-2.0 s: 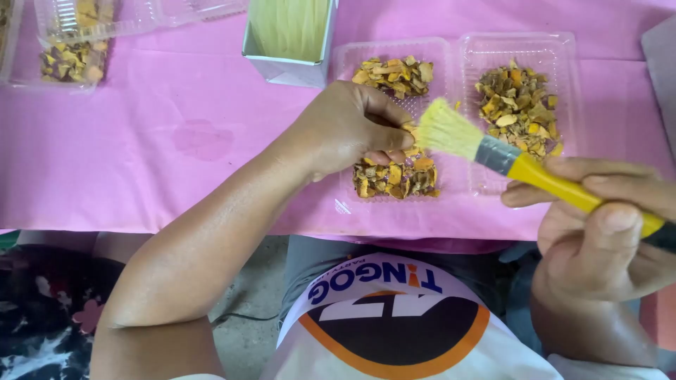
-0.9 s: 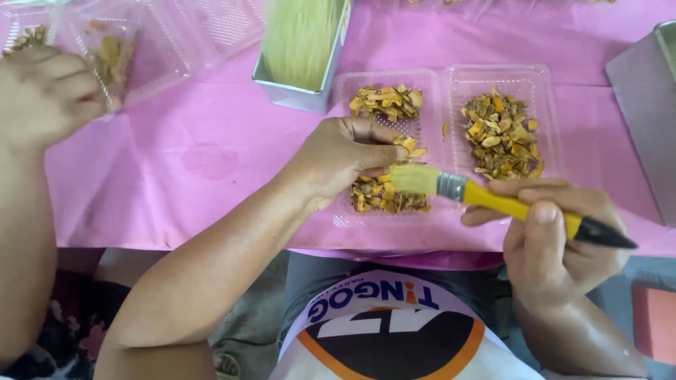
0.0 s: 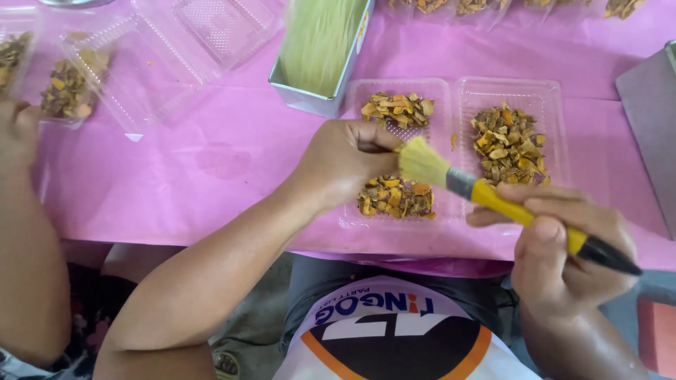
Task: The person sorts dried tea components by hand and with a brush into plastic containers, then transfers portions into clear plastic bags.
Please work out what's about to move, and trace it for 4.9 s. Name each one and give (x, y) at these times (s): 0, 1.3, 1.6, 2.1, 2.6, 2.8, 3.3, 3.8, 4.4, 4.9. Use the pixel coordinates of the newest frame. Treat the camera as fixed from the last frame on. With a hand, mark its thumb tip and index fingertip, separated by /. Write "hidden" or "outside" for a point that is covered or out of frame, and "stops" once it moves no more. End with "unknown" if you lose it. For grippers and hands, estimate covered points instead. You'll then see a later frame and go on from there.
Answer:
yellow-handled paintbrush: (509, 208) (563, 193) (547, 197) (549, 199) (551, 202) (551, 203) (549, 208) (519, 235) (505, 234) (544, 185)
left hand: (403, 163)/(412, 151) (375, 180)/(393, 182) (374, 187)/(388, 194) (392, 203)/(386, 212) (383, 203)/(391, 216) (384, 206)/(383, 216) (377, 190)/(385, 206) (409, 176)/(414, 190) (400, 191)/(411, 195) (416, 179)/(414, 182)
right hand: (546, 219)/(536, 200) (626, 207)/(601, 195) (598, 204)/(587, 190) (599, 211)/(591, 192) (605, 212)/(593, 197) (603, 215)/(593, 197) (605, 221)/(592, 204) (545, 245)/(535, 225) (530, 252)/(505, 223) (616, 189)/(592, 183)

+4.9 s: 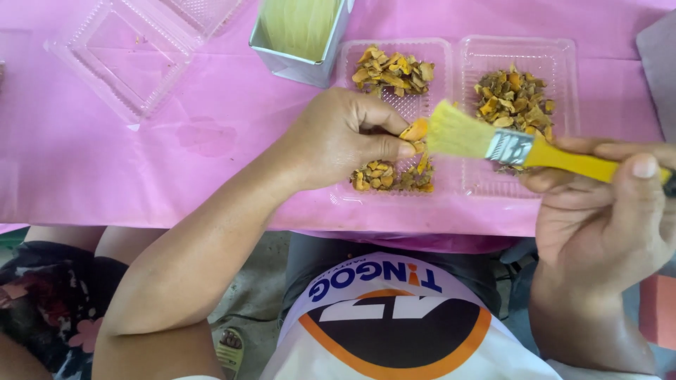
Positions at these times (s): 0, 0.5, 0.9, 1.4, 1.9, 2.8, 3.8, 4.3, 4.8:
yellow-handled paintbrush: (555, 157) (569, 175) (561, 175) (561, 175) (553, 181) (522, 202) (526, 178) (572, 193) (568, 192)
pinch of dried turmeric slices: (414, 134) (399, 60) hidden hidden hidden hidden hidden hidden hidden
pinch of dried turmeric slices: hidden hidden hidden hidden hidden (406, 120) (402, 128) (428, 67) hidden
left hand: (414, 153)/(412, 156) (359, 62)/(365, 67) (363, 68)/(376, 81) (397, 159)/(388, 169) (370, 151)/(382, 163) (406, 134)/(402, 123) (403, 138)/(401, 129) (402, 72)/(417, 77) (412, 91)/(408, 101)
right hand: (635, 160)/(608, 154) (650, 182)/(614, 169) (641, 178)/(607, 167) (641, 184)/(608, 171) (632, 186)/(600, 175) (574, 218)/(560, 199) (571, 191)/(552, 165) (627, 205)/(611, 186) (622, 203)/(606, 185)

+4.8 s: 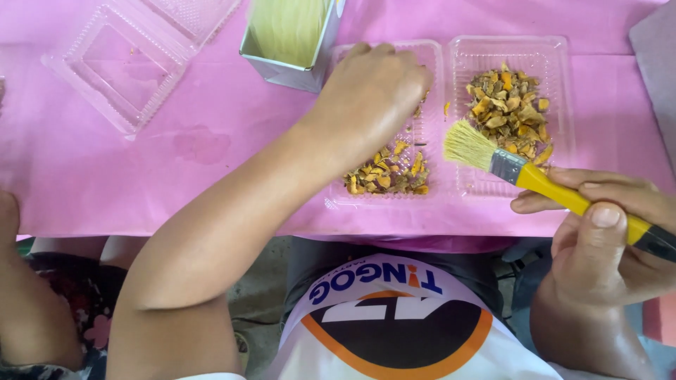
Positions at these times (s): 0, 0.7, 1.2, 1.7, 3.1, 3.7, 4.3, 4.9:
yellow-handled paintbrush: (553, 191) (514, 171) (513, 175) (512, 178) (515, 188) (515, 189) (511, 192) (509, 190)
left hand: (400, 93)/(396, 103) (390, 144)/(397, 148) (356, 174)/(371, 183) (347, 181)/(375, 186) (344, 177)/(361, 190) (346, 182)/(365, 199) (339, 184)/(362, 198) (356, 174)/(374, 179)
right hand: (606, 201)/(591, 182) (535, 179)/(531, 161) (537, 182)/(535, 166) (534, 186)/(533, 169) (541, 193)/(540, 181) (540, 196)/(539, 186) (536, 199)/(538, 188) (532, 199)/(533, 189)

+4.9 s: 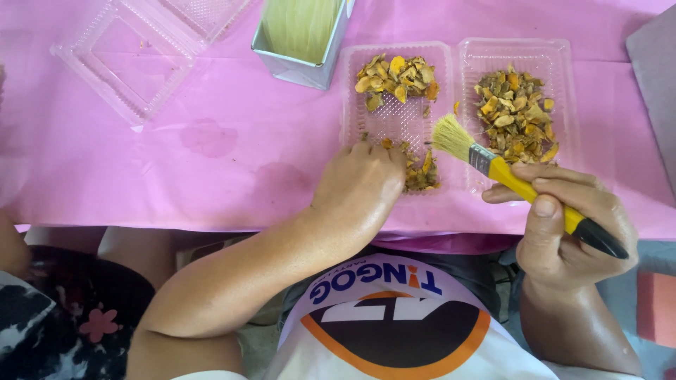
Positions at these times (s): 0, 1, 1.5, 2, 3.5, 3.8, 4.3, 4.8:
yellow-handled paintbrush: (521, 186) (507, 152) (519, 171) (546, 164) (503, 191) (500, 167) (538, 163) (552, 174)
pinch of dried turmeric slices: hidden (402, 121) (403, 126) (388, 72) hidden hidden hidden hidden
pinch of dried turmeric slices: hidden hidden hidden hidden (412, 114) (406, 117) (407, 116) (394, 63)
left hand: (364, 174)/(382, 179) (397, 133)/(408, 113) (403, 134)/(409, 117) (391, 75)/(395, 59) (409, 134)/(409, 125) (406, 132)/(412, 129) (406, 138)/(404, 123) (393, 74)/(381, 79)
right hand: (545, 193)/(543, 185) (558, 159)/(547, 151) (567, 170)/(549, 165) (583, 166)/(572, 158) (538, 197)/(530, 186) (541, 171)/(526, 158) (609, 167)/(589, 160) (593, 168)/(576, 170)

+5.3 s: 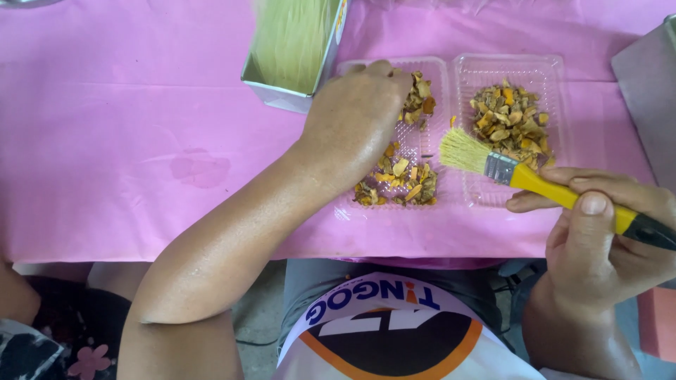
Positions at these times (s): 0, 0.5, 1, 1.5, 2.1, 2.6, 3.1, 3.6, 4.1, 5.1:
yellow-handled paintbrush: (550, 191) (551, 188) (540, 191) (536, 195) (491, 219) (528, 201) (558, 199) (571, 196) (568, 200) (556, 199)
pinch of dried turmeric slices: hidden hidden hidden hidden (398, 149) (400, 102) hidden hidden hidden hidden
left hand: (360, 114)/(387, 103) (387, 177)/(385, 190) (389, 182)/(392, 191) (381, 193)/(375, 205) (397, 155)/(404, 146) (404, 113)/(407, 102) (349, 76)/(367, 82) (408, 182)/(407, 190) (402, 182)/(399, 191) (419, 187)/(407, 203)
right hand: (599, 189)/(583, 176) (609, 191)/(597, 179) (589, 191)/(568, 190) (583, 198)/(561, 187) (525, 218)/(515, 206) (575, 202)/(562, 187) (616, 212)/(600, 197) (647, 222)/(616, 201) (639, 227)/(611, 205) (624, 223)/(598, 201)

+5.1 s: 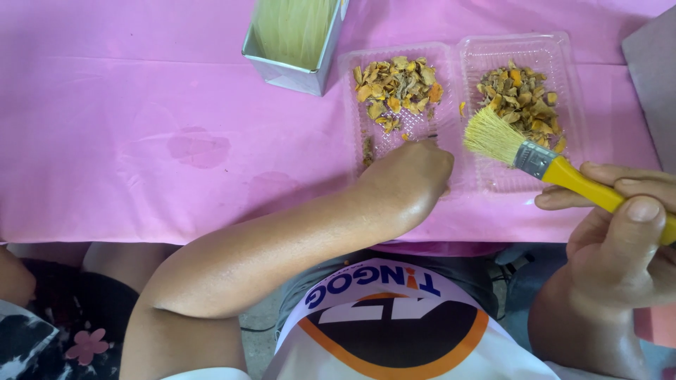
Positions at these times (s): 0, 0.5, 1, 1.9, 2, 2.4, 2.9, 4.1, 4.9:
yellow-handled paintbrush: (576, 183) (580, 189) (526, 209) (548, 193) (568, 184) (575, 171) (566, 159) (507, 176) (608, 172)
pinch of dried turmeric slices: hidden hidden (415, 131) (415, 123) (418, 122) (424, 120) (422, 113) (396, 110) hidden
left hand: (429, 179)/(417, 196) (409, 182)/(415, 190) (423, 142)/(423, 131) (422, 131)/(418, 116) (425, 128)/(422, 113) (431, 126)/(424, 113) (425, 114)/(418, 98) (399, 104)/(406, 105) (411, 44)/(434, 34)
right hand: (652, 202)/(618, 182) (652, 207)/(629, 191) (566, 207)/(550, 195) (587, 185)/(567, 179) (636, 190)/(616, 174) (646, 171)/(623, 162) (626, 154)/(612, 146) (544, 173)/(520, 163) outside/(654, 172)

